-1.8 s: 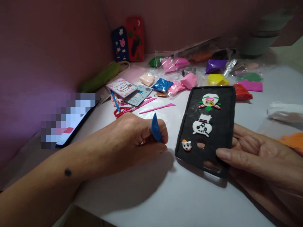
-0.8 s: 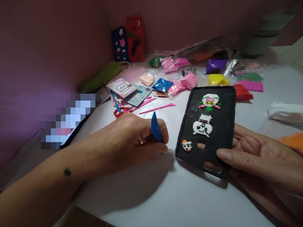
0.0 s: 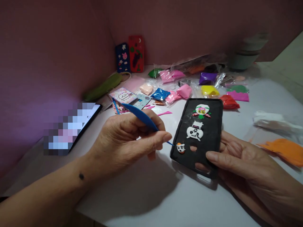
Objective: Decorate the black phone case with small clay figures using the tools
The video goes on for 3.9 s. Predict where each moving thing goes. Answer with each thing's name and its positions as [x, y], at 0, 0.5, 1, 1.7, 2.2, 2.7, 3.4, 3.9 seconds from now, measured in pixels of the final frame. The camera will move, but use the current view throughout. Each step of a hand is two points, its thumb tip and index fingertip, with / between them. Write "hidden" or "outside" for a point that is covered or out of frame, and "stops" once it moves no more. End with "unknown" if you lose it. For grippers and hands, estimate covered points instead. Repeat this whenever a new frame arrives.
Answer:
blue sculpting tool: [146, 120] [155, 123] [155, 124] [157, 125] [158, 126] stops
left hand: [170, 135]/[164, 144] [175, 138]/[168, 143] [175, 141]/[170, 145] [176, 142]/[172, 145] [174, 142]/[170, 146] [175, 143]/[173, 149] [175, 143]/[174, 149] [174, 142]/[172, 148]
right hand: [205, 149]/[192, 126] [204, 151]/[192, 128] [202, 152]/[190, 132] [200, 151]/[190, 133] [202, 152]/[190, 132] [201, 149]/[189, 132] [208, 155]/[187, 130] [204, 151]/[190, 132]

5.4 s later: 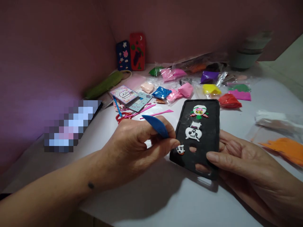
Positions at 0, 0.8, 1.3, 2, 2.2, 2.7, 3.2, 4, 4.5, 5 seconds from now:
right hand: [203, 149]/[191, 132] [205, 150]/[191, 132] [205, 149]/[192, 133] [212, 152]/[192, 126] [207, 151]/[191, 129] [204, 148]/[191, 132] stops

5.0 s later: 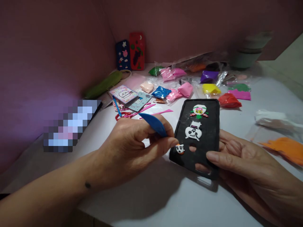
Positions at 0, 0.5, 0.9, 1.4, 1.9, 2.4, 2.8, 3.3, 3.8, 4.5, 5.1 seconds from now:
black phone case with clay figures: [196, 137] [196, 136] [197, 137] [196, 137] [196, 136] [199, 132] [197, 136] [194, 138] [196, 131] [196, 129] [194, 132]
blue sculpting tool: [157, 126] [157, 126] [157, 127] [156, 127] [137, 111] [153, 116] [163, 128] [162, 123] [151, 113] [155, 122] [149, 113]
left hand: [175, 141]/[170, 146] [175, 142]/[171, 148] [175, 140]/[170, 147] [175, 144]/[172, 148] [165, 120]/[163, 135] [171, 122]/[163, 135] [178, 141]/[168, 148] [175, 132]/[165, 142] [171, 129]/[166, 133] [179, 139]/[175, 143] [172, 125]/[165, 135]
right hand: [203, 148]/[191, 131] [203, 148]/[190, 131] [205, 149]/[191, 131] [206, 149]/[190, 127] [208, 146]/[193, 124] [211, 142]/[196, 121] [214, 150]/[187, 124] [208, 149]/[187, 124] [212, 146]/[193, 122] [208, 144]/[193, 118] [209, 145]/[192, 119]

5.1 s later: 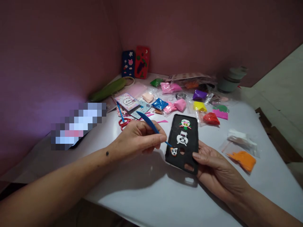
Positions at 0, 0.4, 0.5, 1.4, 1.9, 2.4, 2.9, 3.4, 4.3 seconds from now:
blue sculpting tool: [152, 127] [153, 122] [154, 123] [164, 126] [163, 126] [162, 126] [162, 124] stops
left hand: [167, 138]/[162, 144] [164, 129]/[157, 138] [163, 130]/[158, 139] [170, 136]/[166, 146] [170, 136]/[164, 146] [170, 137]/[162, 147] [169, 135]/[160, 144] [169, 134]/[164, 143] [169, 134]/[165, 143]
right hand: [191, 153]/[183, 132] [195, 155]/[183, 133] [194, 155]/[183, 134] [187, 165]/[183, 141] [187, 167]/[183, 144] [188, 166]/[177, 148] [191, 160]/[178, 142] [191, 156]/[181, 135] [189, 155]/[182, 136]

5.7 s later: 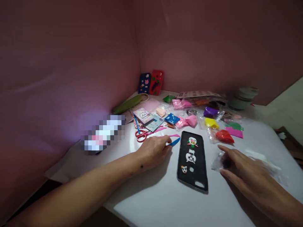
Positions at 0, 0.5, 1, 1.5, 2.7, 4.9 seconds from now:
clear bag of black clay: [223, 161] [225, 162] [222, 160] [221, 159] [228, 172] outside
left hand: [169, 147]/[171, 145] [168, 146]/[169, 144] [169, 147]/[169, 146] [168, 146]/[169, 145] [195, 162]/[192, 159] outside
right hand: [221, 165]/[216, 148] [224, 161]/[220, 145] [221, 162]/[216, 146] [221, 161]/[216, 145] [228, 169]/[225, 168] unknown

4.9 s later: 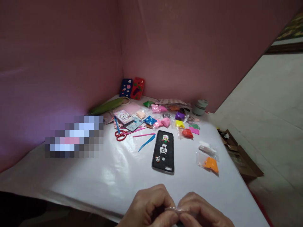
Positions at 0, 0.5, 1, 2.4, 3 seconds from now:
clear bag of black clay: [177, 218] [180, 206] [180, 210] [176, 216] [200, 170]
left hand: [174, 213]/[165, 223] [172, 200]/[169, 210] [177, 196]/[174, 202] [176, 195]/[170, 211] outside

